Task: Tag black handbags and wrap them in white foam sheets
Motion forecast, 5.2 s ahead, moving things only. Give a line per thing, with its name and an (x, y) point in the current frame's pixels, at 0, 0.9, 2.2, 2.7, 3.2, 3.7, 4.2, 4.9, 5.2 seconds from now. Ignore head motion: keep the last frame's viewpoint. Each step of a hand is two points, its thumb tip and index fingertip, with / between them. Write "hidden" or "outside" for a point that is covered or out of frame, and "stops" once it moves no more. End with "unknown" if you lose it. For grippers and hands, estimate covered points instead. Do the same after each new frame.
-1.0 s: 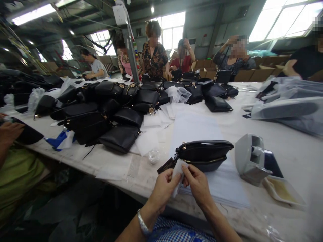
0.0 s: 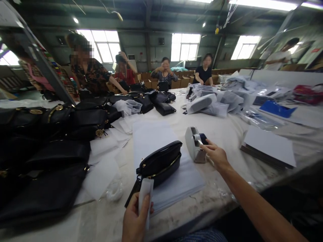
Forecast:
strip of clear tape: (199, 141) (199, 167) (153, 189) hidden hidden hidden hidden hidden hidden
strip of clear tape: hidden hidden hidden hidden hidden hidden hidden (203, 158) (189, 173)
left hand: (150, 194)/(148, 196) (148, 194)/(149, 197) (149, 197)/(151, 200) (148, 198)/(151, 200) (150, 194)/(151, 198) (152, 214)/(154, 208) (153, 212)/(153, 208) unknown
right hand: (201, 145)/(201, 146) (198, 169)/(198, 168) (151, 192)/(148, 197) (145, 189)/(143, 192) (149, 224)/(150, 224) (151, 223)/(150, 227) (203, 145)/(202, 146) (203, 159)/(203, 160) (190, 178)/(189, 178)

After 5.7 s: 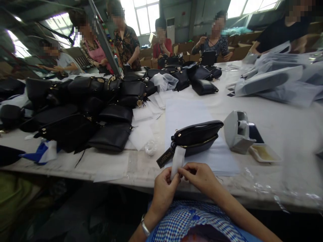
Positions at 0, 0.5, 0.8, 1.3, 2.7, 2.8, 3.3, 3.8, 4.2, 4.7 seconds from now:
black handbag: (197, 138) (197, 138) (197, 138) (197, 138) (197, 138) (198, 138) (194, 116) (194, 124) (191, 125) (191, 128)
small white foam wrap: (178, 162) (177, 164) (176, 163) (176, 163) (170, 134) stops
left hand: (181, 173)/(182, 170) (179, 174)/(174, 163) (179, 171)/(170, 157) (181, 171)/(167, 155) (176, 153)/(160, 139) (178, 154)/(161, 138) (177, 145)/(164, 133) (179, 139)/(172, 123) (171, 132)/(175, 127) (185, 160)/(186, 150)
right hand: (179, 169)/(181, 176) (185, 171)/(181, 175) (184, 169)/(180, 168) (184, 166)/(179, 160) (217, 135)/(207, 128) (216, 133)/(207, 128) (215, 123)/(206, 115) (216, 137)/(202, 128) (217, 135)/(202, 126) (213, 158)/(205, 146)

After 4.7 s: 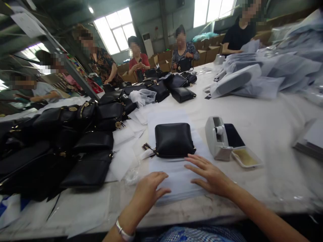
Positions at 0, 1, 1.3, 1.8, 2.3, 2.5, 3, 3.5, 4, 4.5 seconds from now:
black handbag: (174, 141) (174, 141) (174, 141) (180, 164) (176, 162) stops
stack of white wrapping sheets: (177, 168) (177, 176) (183, 204) (188, 190) stops
white wrapping sheet: (177, 168) (177, 173) (182, 202) (188, 190) (188, 190) (188, 190) (188, 190) (188, 190) (169, 132) (170, 131)
left hand: (166, 187)/(166, 175) (159, 198)/(168, 194) outside/(175, 234) (165, 185)/(159, 162) (161, 184)/(158, 165) (163, 181)/(162, 164) (174, 173)/(175, 158) (172, 174)/(174, 158) (175, 171)/(174, 159) (177, 176)/(174, 158)
right hand: (195, 178)/(185, 166) (204, 192)/(193, 189) (215, 237)/(204, 226) (196, 169)/(198, 153) (207, 165)/(203, 154) (224, 155)/(221, 144) (243, 158)/(241, 152) (187, 127)/(186, 128) (172, 127)/(171, 123) (173, 125)/(173, 125)

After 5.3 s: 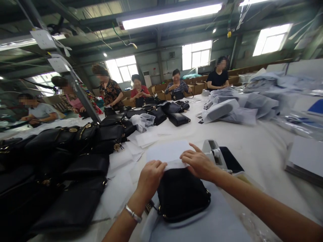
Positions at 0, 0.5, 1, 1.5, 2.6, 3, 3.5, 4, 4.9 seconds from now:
white wrapping sheet: (174, 165) (179, 173) (184, 226) (188, 240) (182, 192) (182, 191) (181, 188) stops
left hand: (163, 170)/(168, 165) (174, 192)/(177, 186) (182, 208)/(180, 188) (184, 208)/(180, 188) (169, 188)/(173, 185) (169, 181)/(171, 173) (181, 189)/(183, 181) (181, 191)/(187, 181) (181, 191)/(186, 182)
right hand: (189, 165)/(184, 165) (198, 182)/(186, 179) outside outside (195, 181)/(189, 180) (192, 175)/(188, 174) (187, 172)/(187, 171) (227, 164)/(226, 165) (227, 180)/(227, 183)

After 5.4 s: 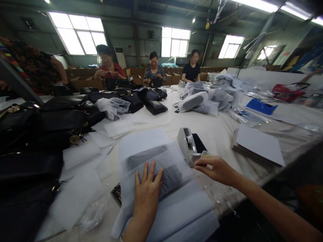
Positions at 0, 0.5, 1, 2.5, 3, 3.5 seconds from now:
strip of clear tape: (195, 165) (163, 152) (163, 151) hidden hidden hidden
strip of clear tape: hidden hidden (189, 138) (182, 169) (136, 165) (141, 161)
left hand: (156, 180)/(163, 169) (155, 179)/(162, 169) (155, 179)/(163, 169) (139, 174)/(144, 159) (132, 175)/(134, 157) (132, 177)/(139, 159)
right hand: (196, 167)/(195, 168) (166, 154)/(167, 153) (189, 139)/(189, 139) (186, 171)/(183, 171) (142, 168)/(144, 164) (143, 152)/(147, 148)

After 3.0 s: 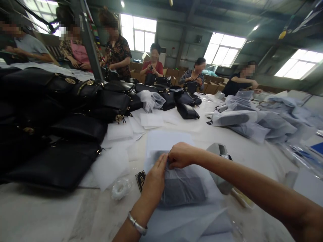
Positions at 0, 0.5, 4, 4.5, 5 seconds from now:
white wrapping sheet: (181, 180) (181, 178) (246, 138) stops
black handbag: (188, 112) (188, 112) (189, 110) (187, 110) (190, 128)
right hand: (172, 167)/(174, 164) (175, 152)/(179, 150) (202, 112)/(201, 113) (194, 107)/(194, 108) (213, 117)/(208, 111)

